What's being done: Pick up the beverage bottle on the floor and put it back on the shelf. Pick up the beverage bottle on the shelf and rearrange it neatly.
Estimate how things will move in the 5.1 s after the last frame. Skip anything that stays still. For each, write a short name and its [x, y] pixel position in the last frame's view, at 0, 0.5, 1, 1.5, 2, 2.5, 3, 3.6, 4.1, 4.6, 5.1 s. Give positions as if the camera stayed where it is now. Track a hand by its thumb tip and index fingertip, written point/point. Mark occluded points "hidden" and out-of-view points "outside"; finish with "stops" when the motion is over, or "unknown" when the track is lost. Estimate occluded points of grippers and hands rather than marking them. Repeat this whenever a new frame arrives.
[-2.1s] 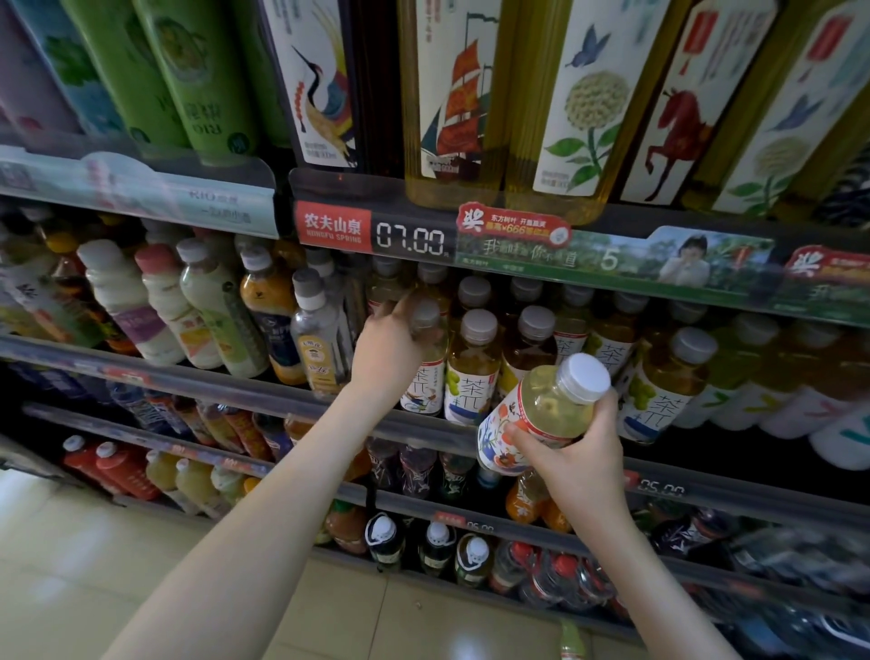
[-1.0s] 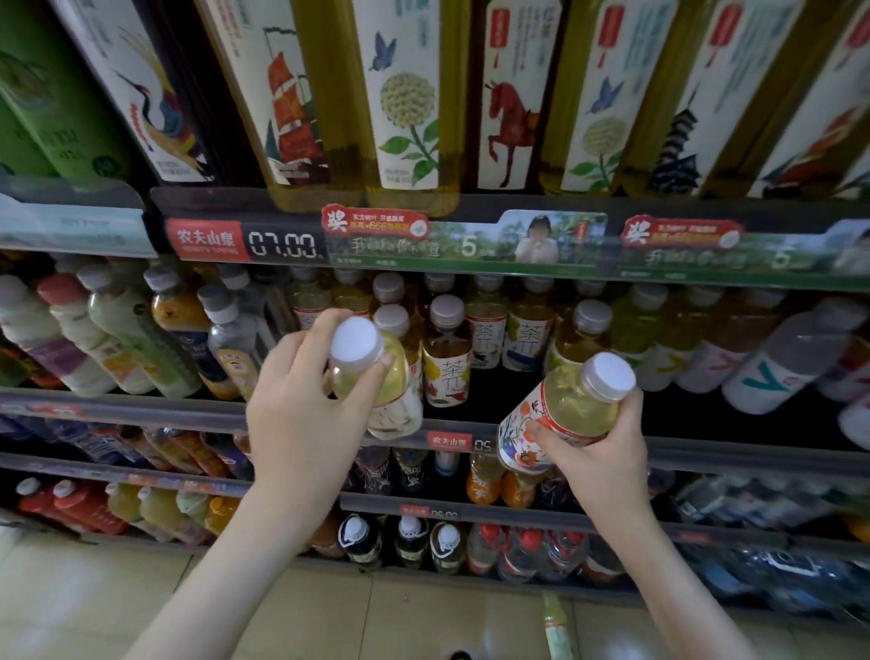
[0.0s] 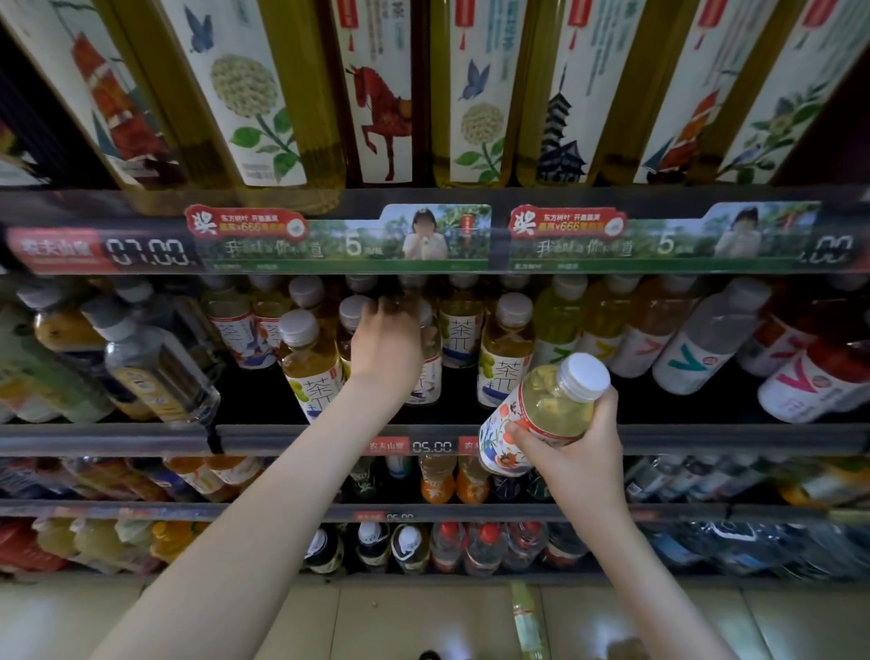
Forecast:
pale tea bottle with red fruit label: [541, 415] [554, 417] [614, 436] [627, 420] [596, 413] [411, 420] [206, 378] [267, 356] [262, 364] stops
amber tea bottle with green grape label: [506, 351] [509, 353] [514, 400] [483, 369] [523, 357] stops
left hand: [422, 317]/[403, 291] [513, 345]/[509, 297] [518, 424]/[508, 379] [473, 341]/[460, 306] [520, 343]/[514, 305] [316, 411]/[309, 367] [263, 400]/[204, 363] [288, 390]/[261, 353] [300, 399]/[286, 358] [813, 352]/[765, 248] outside
right hand: [507, 430]/[565, 372] [519, 430]/[580, 377] [575, 445]/[640, 401] [593, 420]/[664, 383] [566, 421]/[627, 374] [385, 445]/[430, 380] [205, 403]/[225, 332] [311, 405]/[305, 340] [296, 394]/[291, 328] [841, 368]/[841, 252] outside

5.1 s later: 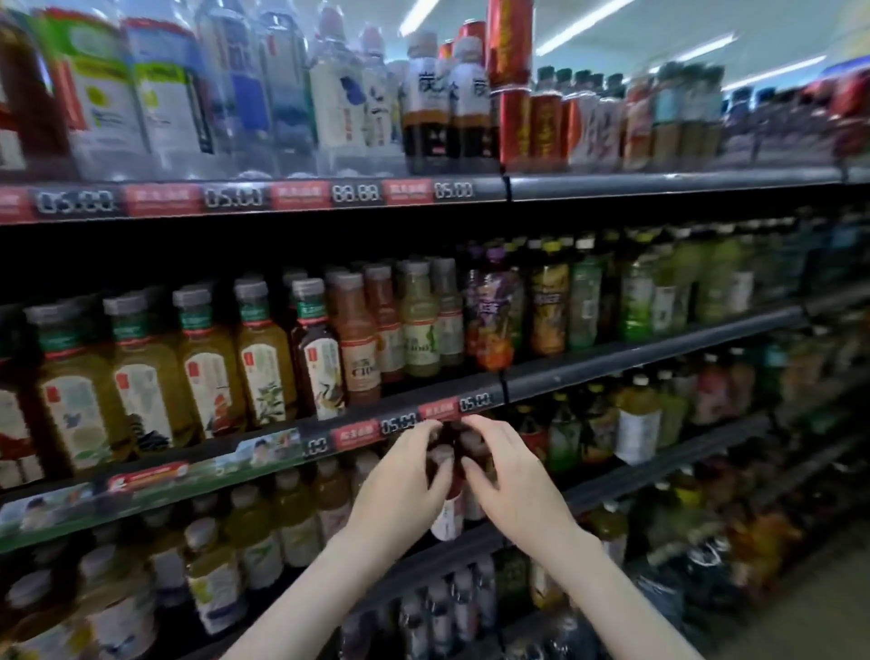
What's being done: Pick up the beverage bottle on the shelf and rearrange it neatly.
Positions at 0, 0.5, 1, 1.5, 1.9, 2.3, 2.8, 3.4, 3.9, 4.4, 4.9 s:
yellow vitamin water bottle: hidden [663, 289] [663, 289] [663, 289] [663, 289] [679, 284] [740, 288] [662, 552] outside [340, 615] [314, 554]
left hand: [454, 455]/[449, 415] [629, 445]/[613, 405] [689, 383]/[663, 354] [690, 319]/[671, 289] [671, 305]/[670, 268] [671, 321]/[664, 282] [735, 310]/[708, 279] [691, 596]/[637, 577] outside/[502, 655] outside/[300, 622] [224, 651]/[206, 599]
right hand: [463, 457]/[459, 413] [652, 439]/[649, 402] [747, 389]/[750, 339] [716, 315]/[716, 273] [675, 286]/[667, 249] [672, 293]/[672, 264] [730, 303]/[757, 275] [680, 613]/[625, 516] outside/[475, 612] outside/[313, 645] [296, 585]/[325, 543]

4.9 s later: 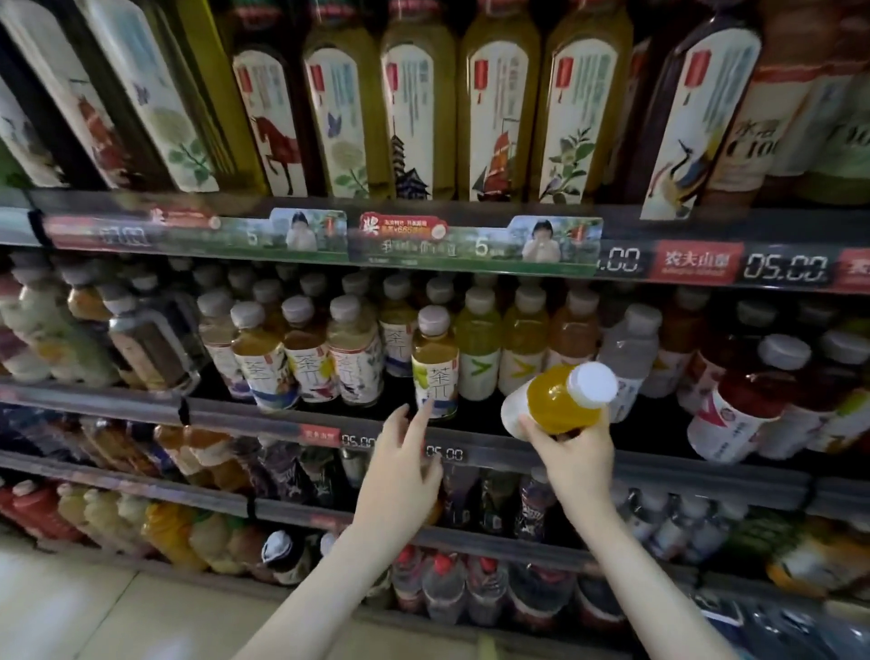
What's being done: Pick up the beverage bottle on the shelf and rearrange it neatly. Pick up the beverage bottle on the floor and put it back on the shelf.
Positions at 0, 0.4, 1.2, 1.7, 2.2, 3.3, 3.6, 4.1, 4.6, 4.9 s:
yellow vitamin water bottle: [557, 401] [519, 374] hidden hidden hidden [530, 390] [530, 390] hidden hidden hidden
cloudy white C100 bottle: hidden hidden outside outside outside [790, 149] outside outside outside outside
left hand: [436, 447]/[428, 390] [446, 403]/[433, 345] outside outside outside [721, 315]/[670, 232] [692, 128]/[664, 65] [805, 131]/outside [725, 203]/[757, 57] [803, 188]/[833, 45]
right hand: [519, 422]/[561, 392] [493, 391]/[525, 366] outside outside outside outside/[678, 168] [759, 121]/[857, 47] outside outside outside

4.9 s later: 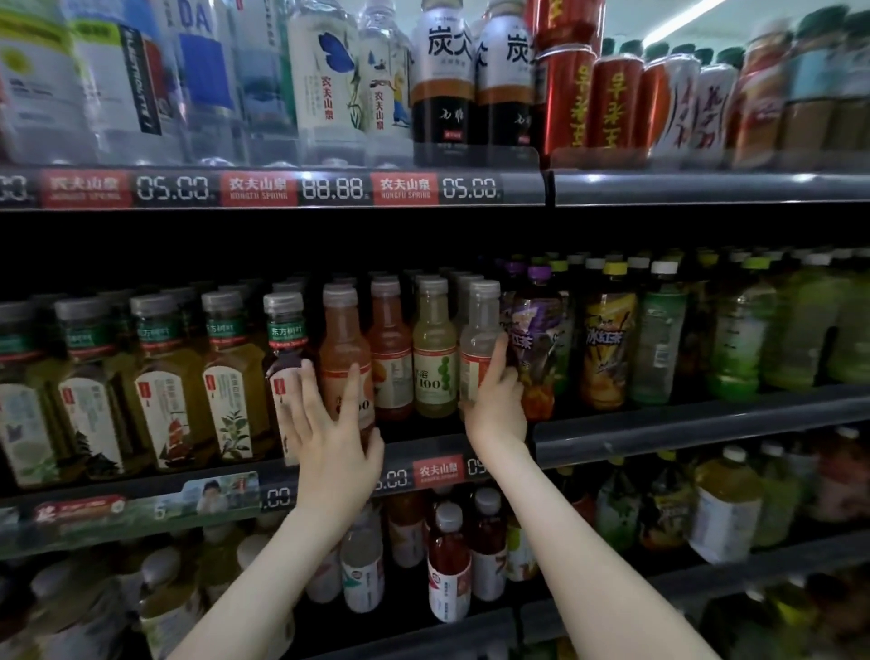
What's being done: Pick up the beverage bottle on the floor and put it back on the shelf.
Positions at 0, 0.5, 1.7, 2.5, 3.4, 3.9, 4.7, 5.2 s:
green tea bottle with lime cap: hidden [748, 327] [753, 332] [611, 337] [581, 345] stops
iced tea bottle with yellow cap: [609, 336] [609, 336] [609, 336] [609, 336] [606, 339] [650, 365] [719, 334] [694, 331]
left hand: [374, 433]/[351, 367] [509, 412]/[519, 354] [552, 389]/[558, 335] [532, 401]/[541, 336] [584, 405]/[570, 314] [589, 401]/[577, 315] [680, 363]/[678, 299] [687, 361]/[680, 298]
right hand: [467, 399]/[509, 333] [590, 383]/[615, 328] [724, 357]/[747, 345] [583, 365]/[603, 343] [606, 311]/[602, 270] [643, 385]/[659, 349] [711, 327]/[725, 276] [698, 350]/[727, 277]

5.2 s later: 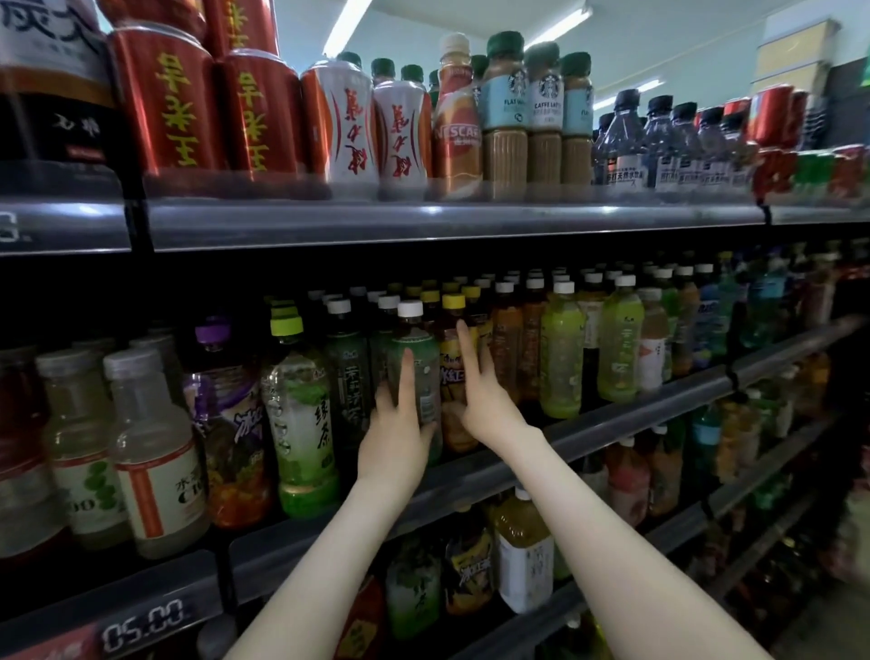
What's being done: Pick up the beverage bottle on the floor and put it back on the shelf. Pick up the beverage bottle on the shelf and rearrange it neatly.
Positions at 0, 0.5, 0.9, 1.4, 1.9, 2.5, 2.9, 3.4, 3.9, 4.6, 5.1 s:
lime green drink bottle with white cap: [561, 350] [561, 350] [561, 350] [561, 343] [655, 367] [615, 455] [725, 478] outside [829, 368] [766, 308] [782, 301]
orange tea bottle with white cap: [685, 321] [685, 321] [685, 321] [685, 321] [685, 321] [685, 321] [685, 321] [685, 321] [685, 321] [685, 321] [704, 332]
left hand: [437, 415]/[402, 349] [523, 438]/[516, 383] [595, 398]/[578, 344] [584, 368]/[535, 327] [642, 384]/[621, 356] [628, 492]/[590, 451] [676, 510]/[657, 482] [865, 501]/[839, 484] [743, 369]/[723, 345] [712, 304]/[699, 267] [745, 331]/[727, 303]
right hand: [456, 396]/[464, 316] [578, 405]/[602, 351] [637, 389]/[660, 343] [639, 388]/[650, 341] [648, 403]/[636, 368] [607, 463]/[610, 451] [713, 468]/[716, 457] outside [831, 365]/[827, 355] [765, 308]/[770, 300] [789, 305]/[781, 297]

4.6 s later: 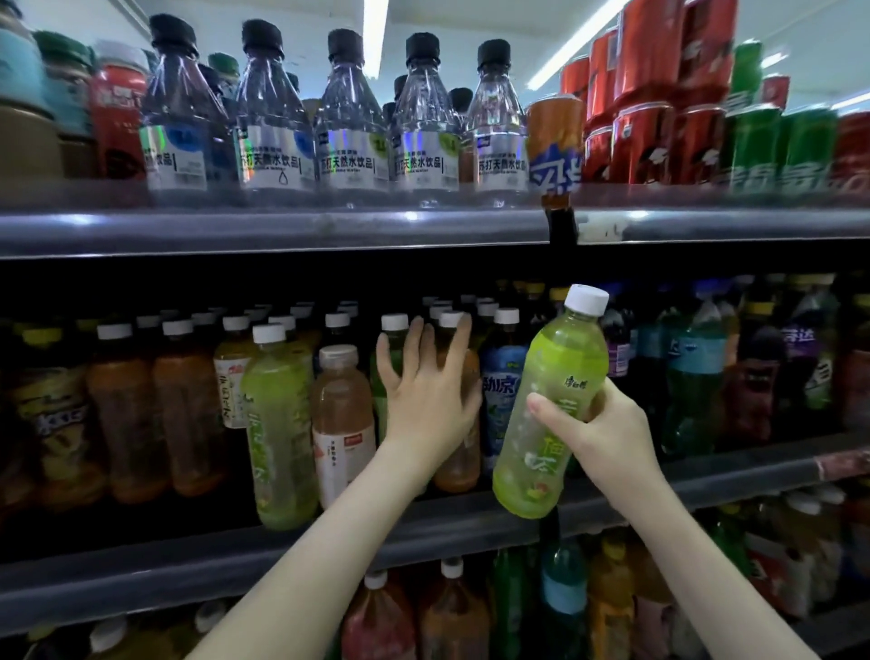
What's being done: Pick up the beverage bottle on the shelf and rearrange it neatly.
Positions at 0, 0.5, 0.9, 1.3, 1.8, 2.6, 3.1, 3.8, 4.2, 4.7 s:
lime green drink bottle with white cap: [551, 403] [589, 392] [521, 387] [451, 403] [452, 397] [452, 402] stops
orange tea bottle with white cap: [457, 403] [463, 428] [384, 435] [326, 432] [341, 425] [129, 430] [144, 429] [117, 449] stops
left hand: [475, 381]/[455, 315] [509, 439]/[453, 385] [437, 423]/[361, 389] [361, 405]/[290, 373] [387, 395]/[323, 368] outside [82, 465]/[47, 408] [311, 432]/[291, 372] [328, 404]/[297, 354] [428, 409]/[415, 363]
right hand: [527, 404]/[544, 389] [565, 405]/[579, 385] [490, 401]/[516, 371] [428, 405]/[478, 359] [439, 445]/[480, 383] [6, 502]/[71, 430] [63, 478]/[108, 446] [438, 397]/[448, 357] [532, 385]/[549, 342] [535, 391]/[592, 326]

